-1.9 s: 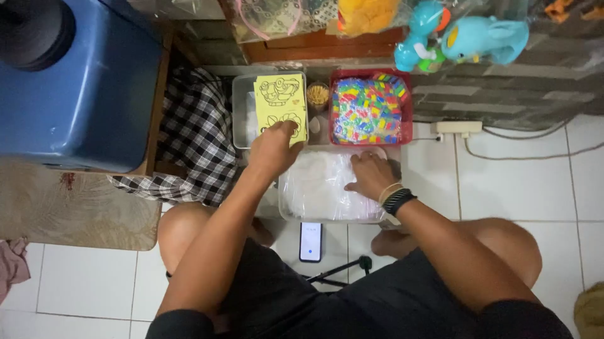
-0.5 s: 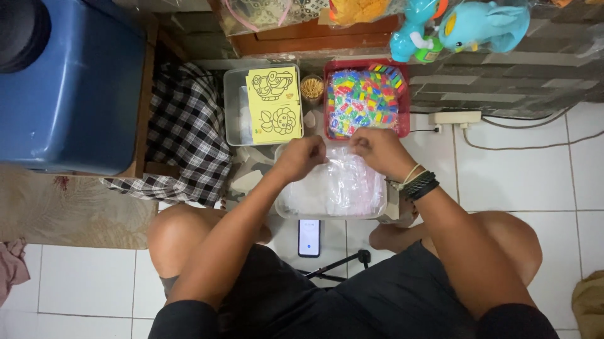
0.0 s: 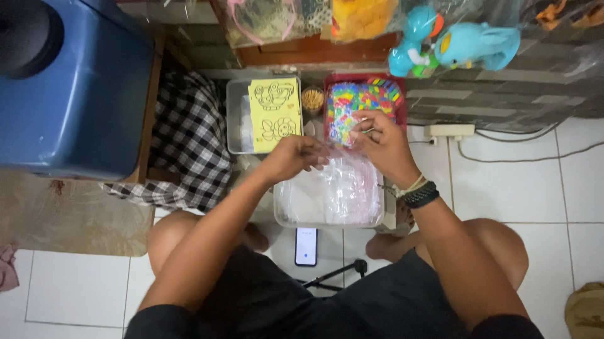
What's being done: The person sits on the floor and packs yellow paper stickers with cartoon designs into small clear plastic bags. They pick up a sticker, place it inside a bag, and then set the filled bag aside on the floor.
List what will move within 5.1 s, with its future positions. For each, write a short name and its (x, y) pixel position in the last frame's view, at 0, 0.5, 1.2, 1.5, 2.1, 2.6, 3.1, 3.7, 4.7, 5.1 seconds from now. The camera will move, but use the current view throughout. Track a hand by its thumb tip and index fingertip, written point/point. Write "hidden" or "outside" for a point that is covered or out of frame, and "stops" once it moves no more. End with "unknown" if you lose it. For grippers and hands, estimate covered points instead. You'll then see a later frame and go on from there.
yellow flower cartoon card: (277, 130) (277, 130) (277, 130) (277, 130) (277, 130) (258, 129) (299, 110) (365, 77) (347, 110) (327, 127)
small clear plastic bag: (340, 160) (332, 109) (328, 110) (320, 108) (242, 65) (224, 53) (234, 56) (312, 128) (315, 147) (324, 136)
left hand: (320, 161)/(323, 150) (315, 122)/(315, 108) (316, 131)/(321, 116) (305, 130)/(311, 120) (243, 91)/(240, 80) (231, 81)/(226, 74) (240, 88)/(238, 81) (305, 141)/(306, 131) (313, 144)/(318, 135) (316, 148)/(318, 141)
right hand: (354, 133)/(356, 113) (340, 117)/(347, 84) (339, 118)/(343, 112) (338, 114)/(338, 101) (284, 136)/(290, 108) (285, 138)/(282, 111) (333, 106)/(334, 96) (398, 72)/(400, 67) (372, 88)/(368, 93) (338, 112)/(351, 103)

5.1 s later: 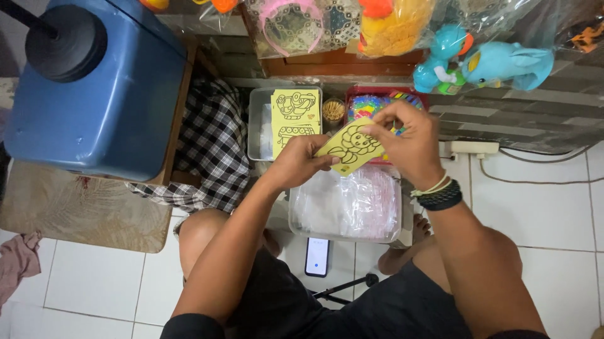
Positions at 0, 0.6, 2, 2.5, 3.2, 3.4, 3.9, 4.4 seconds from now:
yellow flower cartoon card: (351, 147) (329, 155) (310, 134) (274, 126) (314, 142) (321, 146) (321, 153) (320, 159)
small clear plastic bag: (343, 151) (337, 148) (318, 118) (296, 108) (328, 132) (333, 135) (332, 146) (332, 150)
strip of colored sachets: hidden hidden hidden (386, 131) (397, 116) (392, 120) (362, 141) (346, 152)
left hand: (335, 162)/(337, 156) (337, 152)/(338, 146) (311, 130)/(298, 132) (286, 122)/(285, 114) (309, 142)/(312, 126) (313, 146)/(318, 128) (315, 155)/(323, 140) (322, 158)/(327, 146)
right hand: (360, 130)/(373, 123) (356, 130)/(349, 126) (381, 121)/(382, 115) (383, 138)/(384, 136) (390, 113)/(386, 108) (386, 117)/(378, 113) (361, 138)/(357, 137) (351, 142)/(352, 134)

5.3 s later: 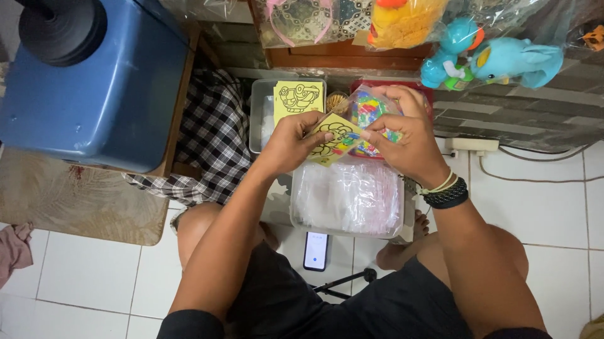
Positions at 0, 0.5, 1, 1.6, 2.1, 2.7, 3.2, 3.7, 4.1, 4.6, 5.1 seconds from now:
yellow flower cartoon card: (331, 138) (291, 98) (283, 97) (285, 92) (292, 102) (326, 132) (336, 148) (333, 141) (337, 141) (334, 139) (333, 136)
small clear plastic bag: (342, 130) (298, 84) (290, 83) (292, 78) (301, 87) (338, 124) (343, 142) (343, 133) (342, 134) (338, 127) (337, 123)
strip of colored sachets: (345, 141) (303, 96) (294, 96) (293, 94) (303, 101) (338, 137) (348, 152) (346, 145) (348, 145) (345, 140) (340, 145)
thin wooden stick: hidden hidden hidden hidden (376, 82) (380, 106) hidden hidden hidden hidden hidden
left hand: (331, 138)/(336, 128) (286, 96)/(285, 85) (280, 96)/(281, 82) (281, 90)/(280, 79) (286, 103)/(284, 90) (323, 134)/(330, 121) (332, 147)/(339, 133) (329, 139)/(334, 127) (335, 140)/(342, 125) (328, 120)/(335, 116) (324, 113)/(327, 110)
right hand: (360, 132)/(368, 133) (359, 101)/(358, 98) (346, 105)/(340, 106) (338, 111)/(340, 108) (399, 83)/(400, 80) (378, 109)/(378, 113) (353, 133)/(356, 130) (355, 128)/(356, 108) (358, 127)/(362, 121) (360, 118)/(379, 81) (359, 115)/(355, 113)

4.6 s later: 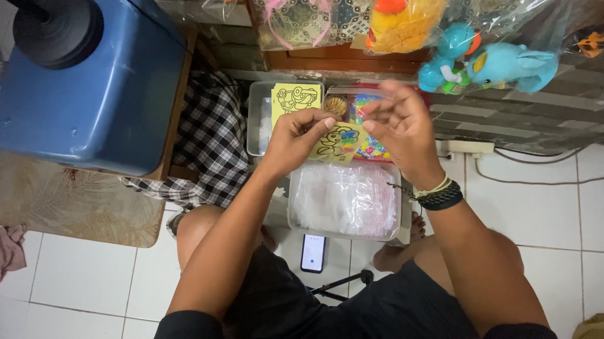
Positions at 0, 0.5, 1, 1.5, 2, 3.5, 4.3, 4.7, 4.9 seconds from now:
yellow flower cartoon card: (338, 142) (336, 139) (340, 140) (342, 144) (344, 140) (342, 134) (346, 140) (346, 132) (352, 132)
strip of colored sachets: (348, 143) (344, 148) (343, 151) (340, 158) (341, 154) (339, 148) (346, 159) (349, 155) (357, 156)
left hand: (332, 123)/(339, 119) (327, 116)/(330, 113) (327, 116)/(329, 110) (328, 119)/(328, 110) (332, 122)/(317, 84) (333, 121)/(334, 107) (331, 126)/(331, 116) (327, 118)/(325, 107) (332, 121)/(327, 108)
right hand: (363, 122)/(383, 84) (362, 118)/(359, 116) (365, 115)/(362, 108) (366, 117)/(364, 108) (373, 112)/(378, 99) (360, 122)/(360, 110) (369, 117)/(369, 111) (372, 119)/(374, 114) (375, 118)/(380, 111)

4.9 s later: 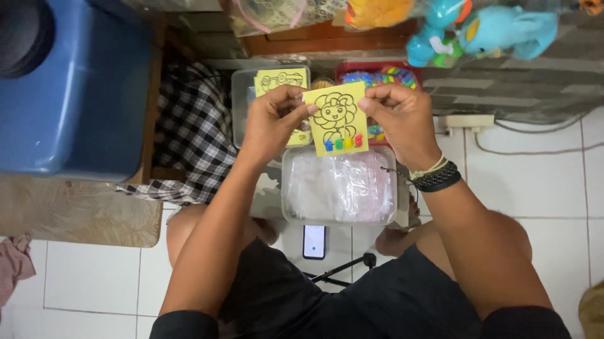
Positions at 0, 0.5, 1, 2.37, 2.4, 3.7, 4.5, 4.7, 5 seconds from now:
yellow flower cartoon card: (337, 119) (506, 92) (425, 163) (412, 133) (412, 133) hidden hidden hidden hidden
small clear plastic bag: (337, 119) (504, 92) (425, 163) (412, 133) (411, 133) hidden hidden hidden hidden
strip of colored sachets: (343, 143) (503, 122) (426, 174) hidden hidden hidden hidden hidden hidden
small clear plastic bag: hidden hidden hidden hidden hidden hidden (347, 153) (347, 135) (343, 126)
left hand: (314, 108)/(309, 95) (311, 112)/(309, 103) (299, 111)/(296, 103) (287, 109)/(283, 102) (287, 109)/(284, 102) (296, 142)/(291, 115) (331, 162)/(339, 159) (331, 158)/(336, 149) (328, 153)/(331, 143)
right hand: (359, 101)/(364, 94) (548, 74)/(560, 73) (440, 157)/(441, 155) (403, 157)/(410, 140) (402, 157)/(410, 140) (357, 186)/(362, 162) (357, 144)/(355, 122) (363, 133)/(363, 118) (349, 143)/(355, 124)

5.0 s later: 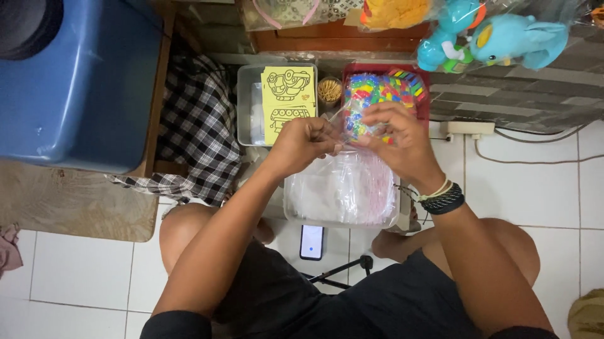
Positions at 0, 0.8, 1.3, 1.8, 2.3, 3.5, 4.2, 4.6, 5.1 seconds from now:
small clear plastic bag: (351, 122) (265, 60) (248, 48) (273, 65) (332, 131) (318, 154) (320, 152) (323, 149) (324, 148)
yellow tank cartoon card: (288, 121) (288, 121) (287, 118) (362, 75) (382, 82) (361, 113) (360, 110) (359, 118) (357, 117)
left hand: (334, 150)/(337, 140) (261, 91)/(257, 83) (247, 86)/(243, 78) (271, 100)/(269, 93) (319, 135)/(319, 126) (323, 132)/(328, 136) (321, 126)/(328, 132) (325, 132)/(327, 141) (325, 133)/(328, 137)
right hand: (358, 141)/(365, 121) (299, 128)/(299, 101) (302, 121)/(299, 104) (382, 93)/(394, 55) (406, 90)/(422, 62) (387, 97)/(381, 68) (389, 96)/(391, 84) (379, 96)/(375, 86) (378, 95)/(374, 87)

